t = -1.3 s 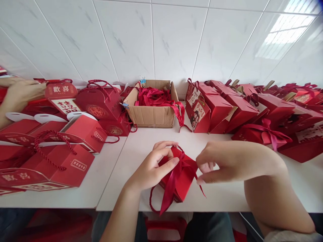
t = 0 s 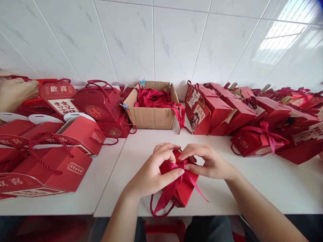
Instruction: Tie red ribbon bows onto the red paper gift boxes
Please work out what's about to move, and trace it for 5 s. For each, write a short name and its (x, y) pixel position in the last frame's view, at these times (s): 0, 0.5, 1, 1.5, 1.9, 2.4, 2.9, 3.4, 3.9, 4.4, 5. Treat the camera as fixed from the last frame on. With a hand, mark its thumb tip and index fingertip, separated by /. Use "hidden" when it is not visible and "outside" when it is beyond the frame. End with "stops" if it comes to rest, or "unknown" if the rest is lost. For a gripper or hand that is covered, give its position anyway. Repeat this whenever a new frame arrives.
red satin ribbon: (182, 168) (182, 166) (185, 167) (185, 167) (185, 167) (185, 168) (184, 167) (178, 169) (178, 171) stops
left hand: (182, 171)/(172, 171) (181, 164)/(171, 168) (184, 167)/(169, 169) (183, 166)/(168, 170) (183, 166)/(167, 170) (183, 167)/(166, 171) (182, 163)/(170, 172) (179, 154)/(177, 168) (178, 154)/(184, 163) (176, 154)/(171, 166) (177, 156)/(170, 165)
right hand: (187, 169)/(181, 163) (191, 166)/(180, 164) (190, 166)/(188, 163) (191, 166)/(191, 164) (193, 166)/(192, 163) (198, 162)/(197, 158) (198, 161)/(195, 159) (191, 168)/(177, 166) (193, 167)/(175, 170) (193, 169)/(175, 167) (193, 172)/(182, 178)

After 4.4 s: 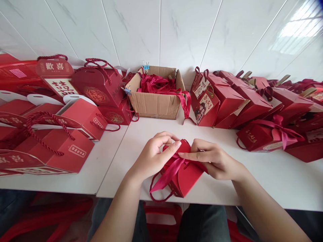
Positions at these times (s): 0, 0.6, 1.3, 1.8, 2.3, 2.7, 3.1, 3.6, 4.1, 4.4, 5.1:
red satin ribbon: (180, 159) (179, 161) (180, 162) (183, 157) (192, 156) (191, 156) (185, 159) (185, 160) (186, 158) (193, 154) (190, 159)
left hand: (180, 142)/(173, 154) (181, 144)/(172, 153) (184, 155)/(162, 157) (179, 144)/(173, 143) (189, 156)/(191, 160) (187, 159)/(188, 164) (178, 147)/(175, 146) (178, 143)/(170, 155) (180, 145)/(180, 145) (190, 155)/(188, 160) (186, 153)/(183, 154)
right hand: (197, 158)/(178, 155) (196, 161)/(185, 167) (198, 162)/(188, 171) (199, 158)/(190, 155) (201, 155)/(195, 155) (202, 153)/(197, 153) (202, 152)/(199, 152) (201, 150)/(198, 150) (200, 148)/(198, 149) (201, 148)/(199, 149) (203, 145)/(202, 145)

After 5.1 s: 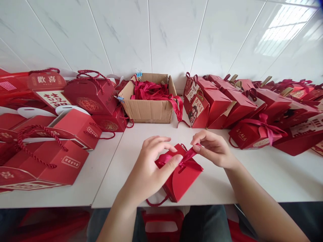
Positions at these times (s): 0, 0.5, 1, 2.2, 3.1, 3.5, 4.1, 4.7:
small red gift box with cord handle: (180, 175) (180, 175) (175, 178) (173, 178) (177, 175) stops
red satin ribbon: (182, 162) (178, 164) (170, 165) (173, 171) (182, 162) (182, 162) (182, 159) (184, 160)
left hand: (178, 156)/(176, 157) (171, 159)/(163, 164) (170, 148)/(170, 160) (171, 151)/(162, 156) (182, 165)/(180, 163) (182, 163)/(179, 165) (179, 160)/(170, 162) (181, 156)/(161, 166)
right hand: (194, 148)/(193, 148) (191, 147)/(189, 148) (183, 169)/(171, 166) (184, 178)/(180, 182) (194, 167)/(191, 165) (204, 175)/(201, 177) (190, 146)/(184, 146) (188, 151)/(202, 161)

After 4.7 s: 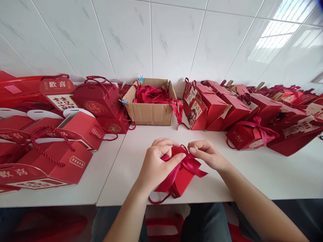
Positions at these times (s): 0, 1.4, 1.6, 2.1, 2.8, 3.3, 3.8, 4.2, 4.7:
small red gift box with cord handle: (178, 173) (180, 173) (181, 172) (180, 166) (176, 156) (177, 159) stops
red satin ribbon: (185, 158) (183, 160) (184, 159) (180, 153) (178, 147) (178, 149) (179, 152) (178, 152) (177, 148)
left hand: (182, 154)/(164, 163) (182, 158)/(163, 163) (182, 157)/(164, 163) (174, 145)/(176, 153) (169, 140)/(172, 152) (176, 144)/(163, 154) (177, 147)/(164, 154) (177, 146)/(164, 153) (176, 142)/(165, 153)
right hand: (189, 150)/(201, 159) (192, 147)/(205, 154) (192, 144)/(205, 153) (195, 141)/(193, 141) (179, 172)/(183, 154) (183, 168)/(178, 166) (185, 170)/(179, 170) (186, 173)/(184, 178) (207, 149)/(194, 151)

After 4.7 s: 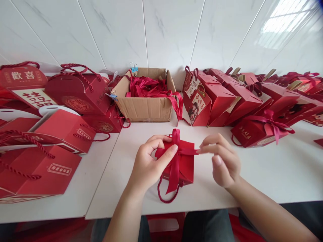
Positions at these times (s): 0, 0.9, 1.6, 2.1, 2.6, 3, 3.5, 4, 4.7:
small red gift box with cord handle: (178, 163) (175, 160) (171, 160) (235, 137) (245, 136) (254, 135) stops
red satin ribbon: (176, 149) (176, 149) (173, 149) (239, 126) (250, 125) (261, 123) stops
small red gift box with cord handle: (78, 95) (78, 95) (78, 95) (78, 95) (78, 95) (78, 95) (78, 95) (77, 88) (38, 57)
left hand: (175, 145)/(161, 160) (141, 134)/(150, 141) (144, 133)/(149, 134) (132, 134)/(134, 131) (136, 138)/(136, 135) (125, 140)/(128, 137) (76, 107)/(63, 103) (99, 89)/(67, 74) (63, 58)/outside
right hand: (215, 156)/(198, 157) (196, 152)/(190, 139) (171, 190)/(190, 144) (228, 147)/(252, 129) unknown

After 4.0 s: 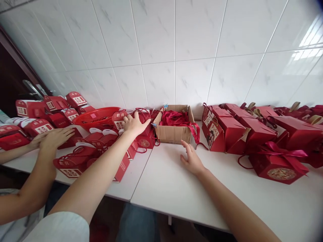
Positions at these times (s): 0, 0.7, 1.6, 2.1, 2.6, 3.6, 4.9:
small red gift box with cord handle: (141, 120) (138, 111) (184, 162) (182, 162) (178, 156) stops
red satin ribbon: hidden hidden (197, 131) (197, 130) (239, 109) (174, 152) (181, 150)
left hand: (151, 120)/(138, 113) (145, 110)/(125, 97) (179, 143)/(178, 143) (172, 146)/(172, 151) (173, 160)/(181, 166) (156, 145)/(170, 142) (175, 153)/(176, 139)
right hand: (183, 156)/(181, 140) (183, 153)/(186, 138) (204, 138)/(202, 138) (207, 136)/(207, 136) (271, 95)/(264, 102) (182, 156)/(191, 163) (179, 150)/(180, 155)

